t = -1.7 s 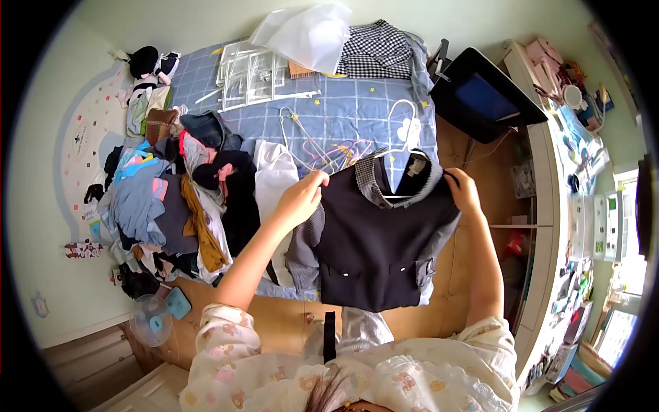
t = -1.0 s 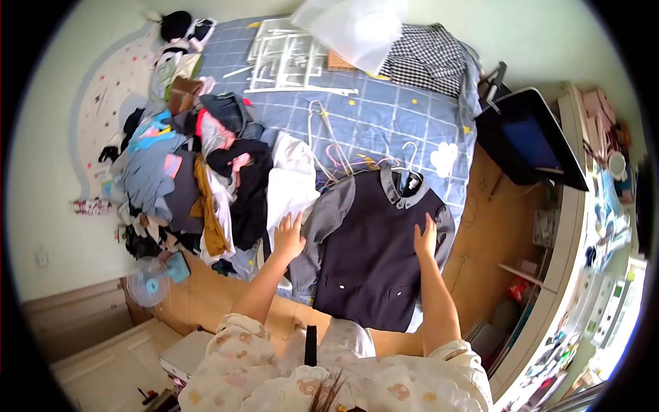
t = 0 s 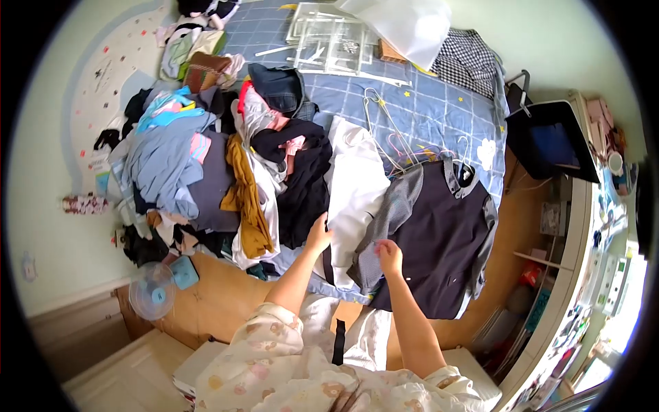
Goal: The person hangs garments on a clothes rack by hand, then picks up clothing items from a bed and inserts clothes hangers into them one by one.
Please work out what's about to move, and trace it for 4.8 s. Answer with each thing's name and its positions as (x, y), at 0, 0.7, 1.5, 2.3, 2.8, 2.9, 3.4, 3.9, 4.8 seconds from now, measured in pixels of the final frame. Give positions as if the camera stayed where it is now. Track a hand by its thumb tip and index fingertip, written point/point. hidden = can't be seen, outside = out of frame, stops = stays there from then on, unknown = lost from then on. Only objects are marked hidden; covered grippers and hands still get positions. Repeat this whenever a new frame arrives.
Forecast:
white martial arts top with black V-neck: (353, 196) (353, 196) (283, 205) (299, 206) (275, 195) (291, 194) (359, 223) (407, 237) (372, 214)
beige wire hanger: hidden hidden hidden hidden (299, 316) (326, 309) (397, 310) (444, 305) (451, 310)
left hand: (331, 229)/(324, 212) (340, 214)/(338, 209) (101, 106)/(134, 77) unknown
right hand: (382, 245)/(377, 242) (363, 238)/(368, 229) (366, 260)/(381, 217) (307, 336)/(319, 360) (391, 285)/(400, 271) (432, 273)/(445, 257) (553, 266)/(568, 256) (568, 265)/(583, 254) (542, 278)/(538, 280)

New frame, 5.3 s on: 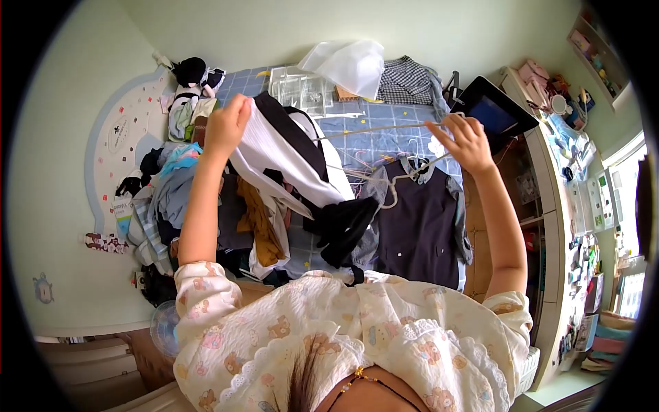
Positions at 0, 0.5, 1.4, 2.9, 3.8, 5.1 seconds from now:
white martial arts top with black V-neck: (288, 160) (281, 161) (303, 168) (298, 179) (317, 175) (382, 206)
beige wire hanger: (389, 160) (424, 206) (393, 114) (266, 104) (302, 72) (403, 103)
black long-sleeved top: (343, 227) (351, 206) hidden hidden hidden hidden
left hand: (250, 101)/(247, 104) (240, 92)/(236, 97) (293, 87)/(293, 85) (224, 100)/(208, 100) (254, 89)/(239, 91) (250, 182)/(251, 165)
right hand: (448, 130)/(428, 119) (471, 170)/(456, 156) (419, 157)/(411, 168) (403, 156)/(412, 156) (380, 116)/(387, 110) (510, 183)/(510, 185)

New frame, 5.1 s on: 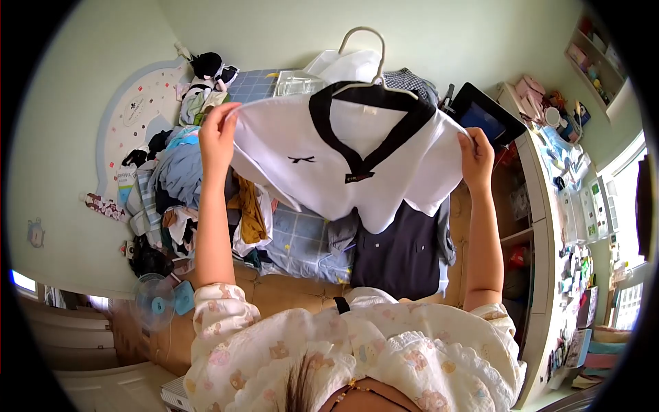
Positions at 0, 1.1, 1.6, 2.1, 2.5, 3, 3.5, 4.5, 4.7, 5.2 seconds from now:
white martial arts top with black V-neck: (345, 165) (404, 292) (406, 217) (389, 215) stops
beige wire hanger: (376, 88) (429, 230) (420, 162) (403, 161) stops
black long-sleeved top: hidden (288, 179) (288, 179) (288, 179) (288, 179) (288, 179) (289, 178) (264, 181) (263, 178) (305, 145)
left hand: (233, 116)/(236, 104) (366, 263)/(363, 257) (378, 164)/(382, 165) (357, 207)/(356, 193) (318, 227)/(312, 218) (280, 193)/(281, 194) (296, 172)/(297, 179) (235, 190)/(260, 191) (217, 170)/(241, 159) (241, 114)/(239, 108)
right hand: (459, 134)/(461, 138) (483, 271)/(486, 271) (465, 176)/(467, 176) (420, 185)/(427, 176) (378, 208)/(378, 207) (315, 218)/(315, 219) (311, 218)/(310, 223) (259, 178)/(255, 176) (288, 179)/(282, 176) (368, 142)/(358, 141)

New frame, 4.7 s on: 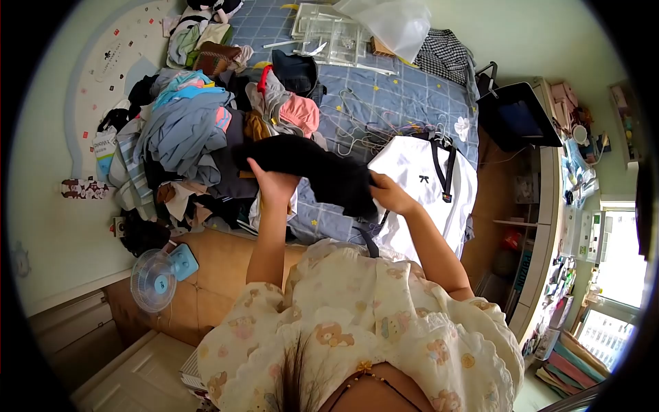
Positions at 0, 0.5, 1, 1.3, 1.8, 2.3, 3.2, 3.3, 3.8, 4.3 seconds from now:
black long-sleeved top: (319, 172) (393, 147) (377, 150) (376, 127) (423, 151) (409, 141) (381, 167) (376, 160) (449, 162) (424, 239)
left hand: (249, 157)/(283, 139) (303, 84)/(292, 70) (315, 85)/(323, 53) (267, 48)/(271, 28) (427, 131)/(420, 98) (414, 104)/(422, 112) (343, 122)/(345, 115) (334, 117)/(338, 106) (248, 110)/(268, 87) (284, 192)/(279, 169)
right hand: (364, 187)/(353, 179) (466, 163)/(452, 154) (432, 179)/(435, 183) (489, 142)/(476, 141) (459, 98)/(431, 81) (412, 190)/(416, 179) (457, 176)/(455, 165) (460, 169)/(456, 157) (568, 164)/(566, 157) (530, 269)/(527, 245)

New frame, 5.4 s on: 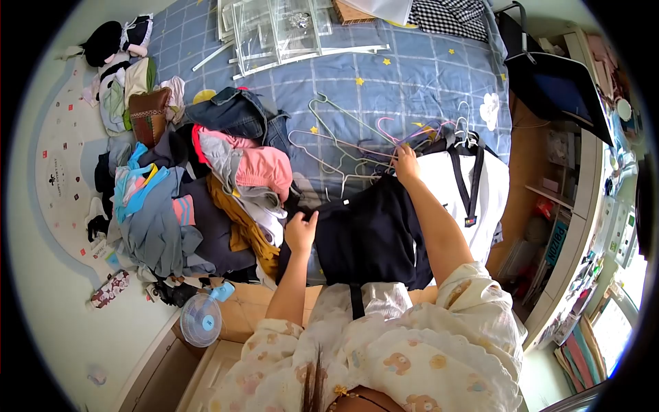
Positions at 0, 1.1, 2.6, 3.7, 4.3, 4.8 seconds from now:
black long-sleeved top: (366, 237) (366, 233) (338, 341) (352, 354) (381, 341) (389, 336)
pale green wire hanger: (355, 129) (422, 140) (364, 377) (389, 376) (375, 346) (395, 329)
left hand: (317, 213)/(305, 220) (301, 230)/(304, 233) outside outside outside outside
right hand: (393, 161)/(397, 145) (453, 195)/(468, 172) outside/(397, 410) outside outside (481, 407)/(484, 410)

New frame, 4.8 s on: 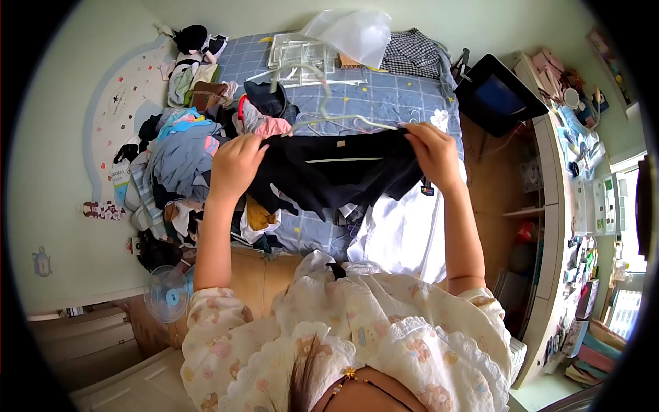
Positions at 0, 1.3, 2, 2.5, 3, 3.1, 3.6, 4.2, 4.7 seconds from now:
black long-sleeved top: (335, 177) (353, 321) (411, 258) (404, 196) stops
pale green wire hanger: (332, 129) (392, 283) (443, 217) (415, 143) stops
mustard brown garment: (257, 214) (257, 214) (257, 214) (257, 214) (257, 214) (257, 214) (269, 190) (271, 186) (303, 176)
left hand: (264, 148)/(258, 143) (289, 341)/(288, 345) (369, 225)/(373, 225) (382, 164)/(371, 141) (312, 204)/(301, 191) (296, 207)/(287, 197) (254, 198)/(252, 193) (250, 169)/(252, 170) (246, 161)/(247, 158)
right hand: (409, 136)/(408, 128) (443, 358)/(443, 358) (494, 236)/(494, 231) (446, 154)/(456, 139) (390, 180)/(388, 178) (371, 179)/(369, 178) (288, 196)/(288, 195) (274, 178)/(276, 184) (267, 132)/(263, 135)

